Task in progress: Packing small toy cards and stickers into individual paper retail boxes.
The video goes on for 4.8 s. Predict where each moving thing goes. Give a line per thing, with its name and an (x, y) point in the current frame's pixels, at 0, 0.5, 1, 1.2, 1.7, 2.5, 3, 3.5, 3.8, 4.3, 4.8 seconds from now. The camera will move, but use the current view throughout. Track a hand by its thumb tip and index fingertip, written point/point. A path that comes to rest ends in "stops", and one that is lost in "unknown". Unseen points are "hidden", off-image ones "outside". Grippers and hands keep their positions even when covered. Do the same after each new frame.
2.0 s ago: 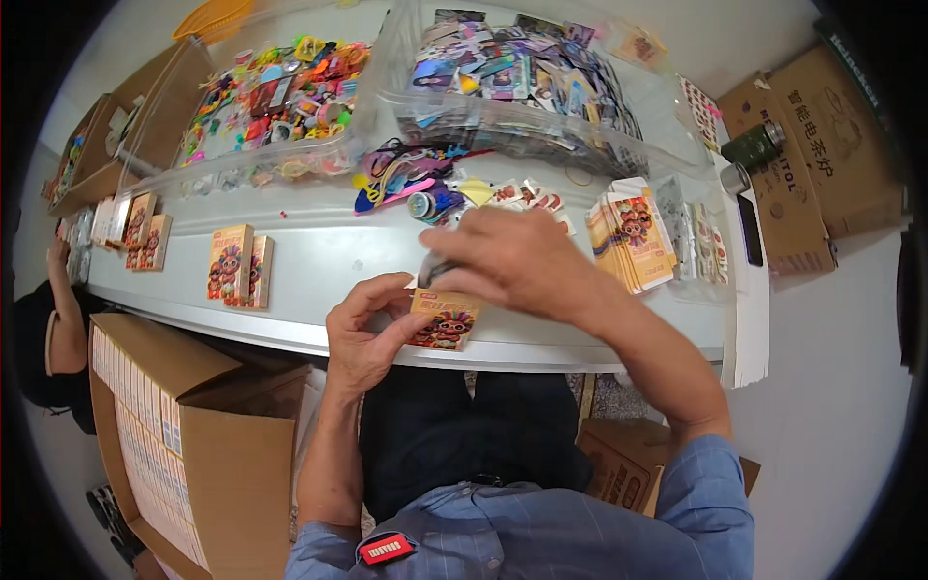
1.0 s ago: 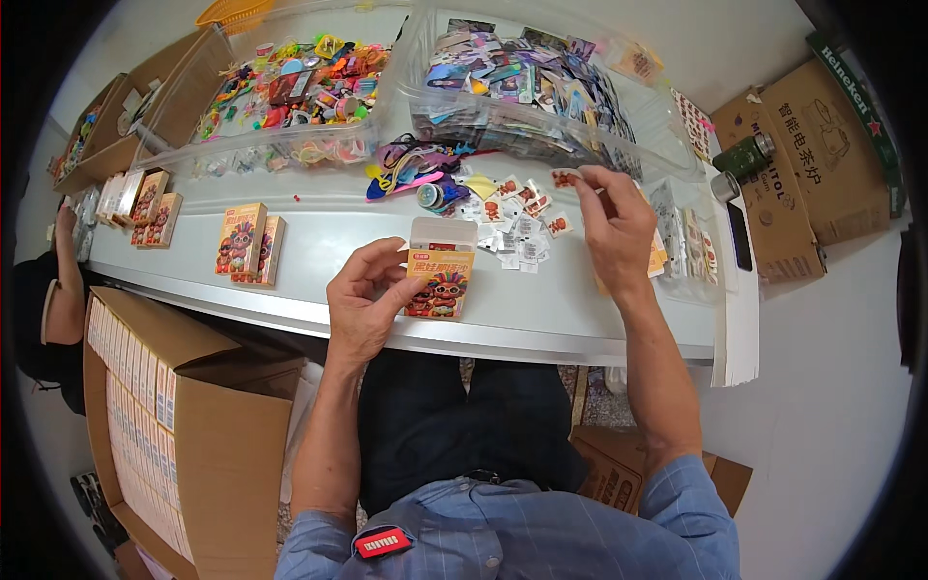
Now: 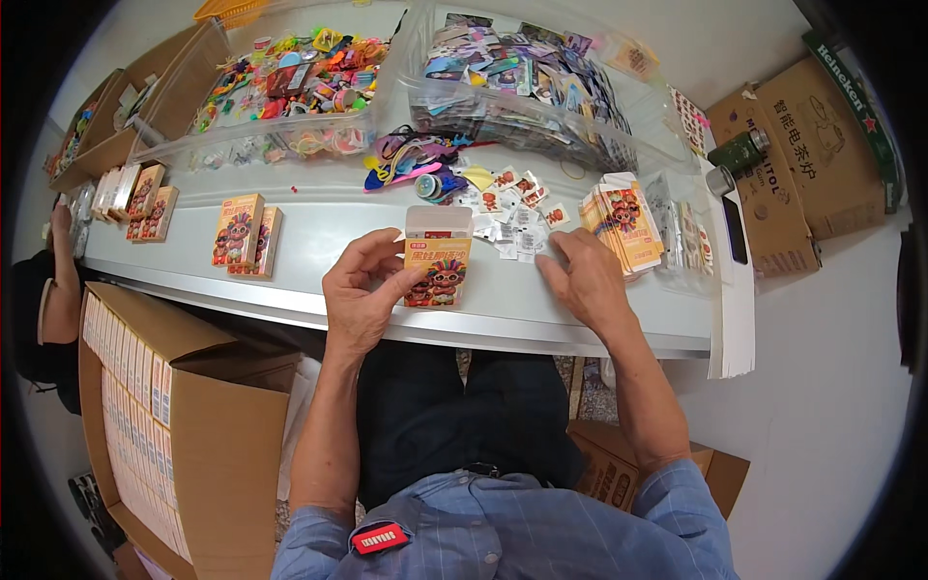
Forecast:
orange cartoon retail box: (436, 271) (436, 270) (436, 270) (435, 272) (435, 272) (450, 276) (451, 276) (446, 275) (447, 277) (426, 255) (395, 236)
small white sticker packet: (535, 244) (535, 244) (535, 244) (528, 244) (530, 242) (471, 249) (464, 238) (457, 226) hidden hidden hidden
left hand: (419, 272)/(399, 232) (420, 272)/(400, 232) (416, 270)/(398, 230) (417, 270)/(399, 230) (418, 271)/(400, 231) (434, 287)/(412, 247) (435, 289)/(414, 248) (431, 287)/(408, 244) (432, 287)/(411, 247) (412, 270)/(383, 235) (381, 251)/(341, 224)
right hand: (546, 259)/(557, 242) (547, 241)/(551, 232) (535, 247)/(543, 226) (535, 247)/(542, 232) (533, 243)/(540, 231) (482, 250)/(477, 240) (471, 260)/(458, 238) (464, 241)/(458, 223) (472, 257)/(455, 242) (472, 216)/(479, 191) (428, 201)/(440, 187)

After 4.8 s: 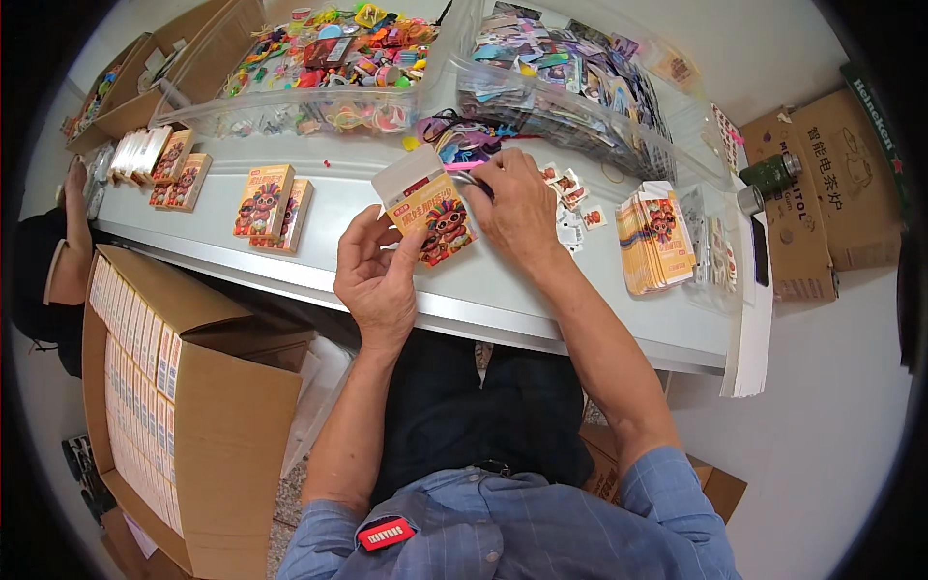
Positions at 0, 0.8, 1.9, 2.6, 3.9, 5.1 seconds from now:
orange cartoon retail box: (434, 220) (470, 242) (481, 256) (479, 263) (488, 287) (486, 281)
left hand: (418, 235)/(378, 202) (452, 255)/(426, 216) (454, 264)/(455, 225) (456, 264)/(456, 232) (482, 262)/(483, 254) (489, 290)/(478, 238)
right hand: (468, 188)/(481, 175) (515, 202)/(508, 179) (509, 209)/(495, 226) (500, 269)/(492, 242) (522, 268)/(507, 260) (512, 278)/(509, 259)

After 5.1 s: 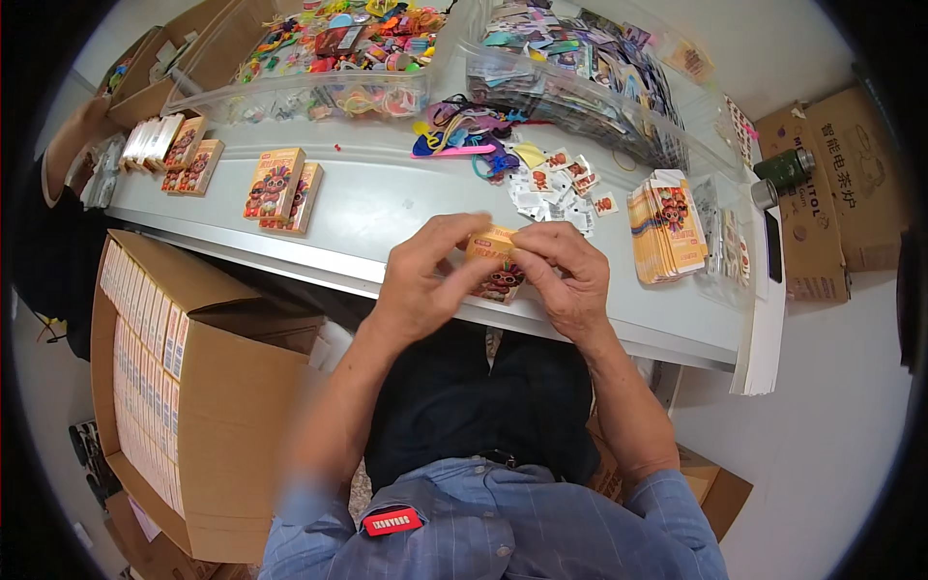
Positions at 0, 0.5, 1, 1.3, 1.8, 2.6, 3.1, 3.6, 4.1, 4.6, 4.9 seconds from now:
orange cartoon retail box: (493, 264) (236, 158) (262, 169) (232, 178) stops
orange cartoon retail box: (676, 217) (676, 217) (676, 217) (681, 211) (689, 209) (493, 398) (468, 387) (492, 424) (495, 436) stops
left hand: (496, 273)/(485, 220) (272, 161)/(234, 152) (297, 178)/(255, 160) (330, 208)/(295, 177) (406, 272)/(387, 247) (520, 423)/(528, 328) (448, 379)/(432, 342) (472, 394)/(478, 381) (480, 409)/(486, 396) (482, 406)/(489, 399) (481, 423)/(487, 412)
right hand: (520, 261)/(516, 242) (514, 266)/(511, 242) (666, 218)/(714, 193) (661, 216)/(712, 193) (679, 215)/(717, 192) (516, 384)/(495, 366) (485, 378)/(486, 346) (493, 389)/(503, 387) (506, 411)/(505, 401) (509, 407)/(502, 402) (509, 422)/(501, 408)

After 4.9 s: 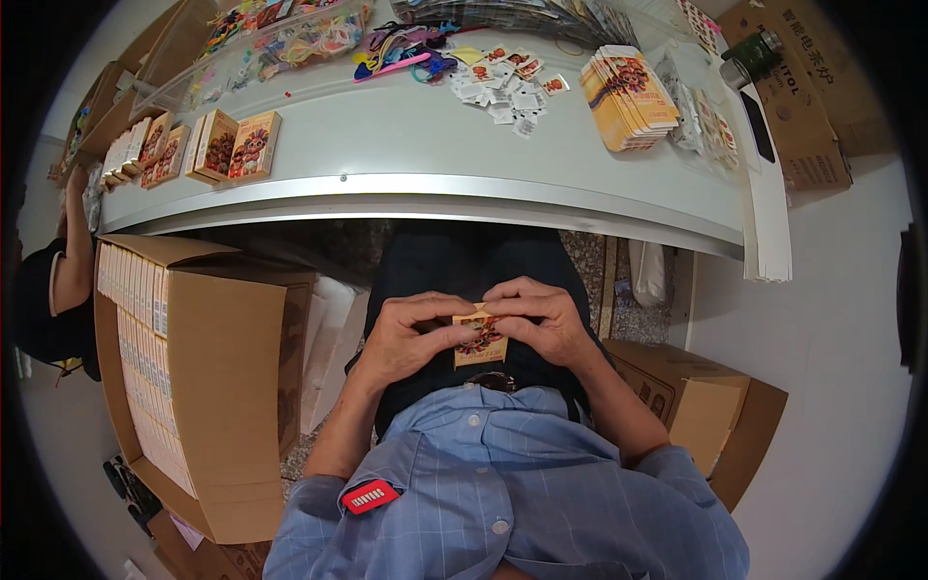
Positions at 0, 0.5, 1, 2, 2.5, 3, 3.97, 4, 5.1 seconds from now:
orange cartoon retail box: (480, 336) (472, 295) (463, 250) (405, 139) (408, 138) (408, 138) (411, 155) (413, 154) (429, 154)
left hand: (468, 328)/(473, 315) (448, 306)/(423, 257) (443, 262)/(414, 210) (391, 144)/(359, 116) (395, 141)/(362, 112) (393, 138)/(365, 112) (399, 162)/(364, 132) (400, 161)/(365, 131) (411, 152)/(395, 115)
right hand: (499, 323)/(487, 308) (510, 317)/(498, 302) (495, 264)/(500, 204) outside outside outside outside outside (449, 77)/(436, 45)

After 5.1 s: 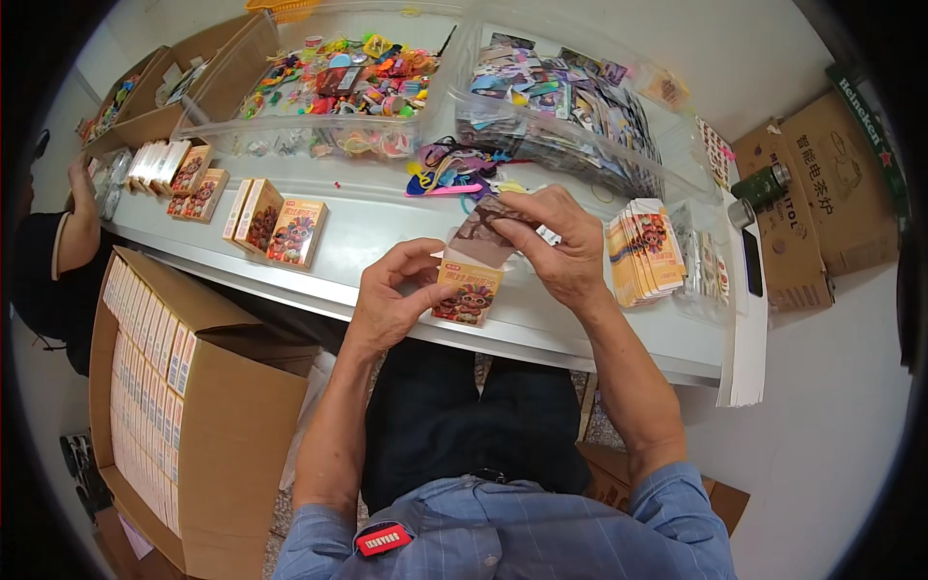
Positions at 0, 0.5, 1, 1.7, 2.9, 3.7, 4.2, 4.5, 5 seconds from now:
dark picture card: (484, 233) (457, 244) (465, 250) (462, 250) (461, 246) (472, 252) stops
small white sticker packet: hidden hidden hidden (561, 251) (572, 254) (551, 231) (557, 230) (504, 242) hidden
left hand: (452, 288)/(442, 245) (440, 280)/(426, 233) (445, 281)/(431, 236) (445, 283)/(431, 236) (441, 279)/(428, 234) (457, 284)/(439, 240) stops
right hand: (503, 229)/(500, 198) (566, 225)/(565, 200) (593, 227)/(597, 212) (573, 240)/(579, 220) (594, 262)/(589, 258) (575, 233)/(560, 222) (575, 230)/(568, 223) (518, 247)/(510, 243) (504, 242)/(494, 231)

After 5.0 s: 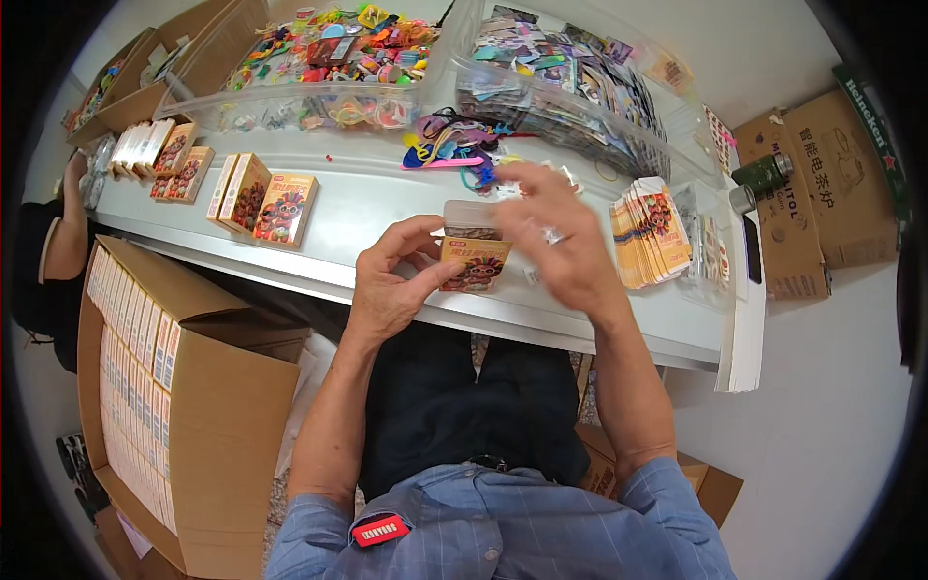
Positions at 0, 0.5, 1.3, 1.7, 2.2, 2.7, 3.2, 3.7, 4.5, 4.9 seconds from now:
orange cartoon retail box: (473, 262) (475, 261) (473, 259) (473, 260) (473, 259) (467, 258) (464, 257) (428, 214) (434, 223) (439, 224)
pink plastic toy knife: (454, 162) (440, 158) (515, 204) (484, 224) (491, 227) (487, 223) (486, 221) (432, 174) (447, 184) (453, 195)
purple plastic toy: (486, 171) (486, 171) (486, 171) (486, 171) (486, 171) (508, 150) (538, 167) (501, 164) (492, 168) (492, 168)
teal plastic ring toy: (473, 180) (473, 180) (473, 180) (473, 180) (473, 180) (473, 180) (473, 180) (473, 180) (473, 180) (506, 126)
left hand: (457, 268)/(441, 221) (459, 264)/(442, 218) (457, 263)/(441, 217) (458, 264)/(441, 216) (456, 263)/(439, 217) (452, 260)/(434, 215) (450, 259)/(431, 213) (413, 227)/(376, 192) (421, 232)/(391, 196) (424, 238)/(397, 200)
right hand: (513, 219)/(502, 206) (468, 164)/(464, 150) (556, 187)/(560, 175) (499, 232)/(500, 219) (513, 178)/(517, 161) (530, 162)/(526, 162) (557, 162)/(559, 151) (497, 196)/(499, 175) (478, 187)/(483, 172) (531, 149)/(526, 141)

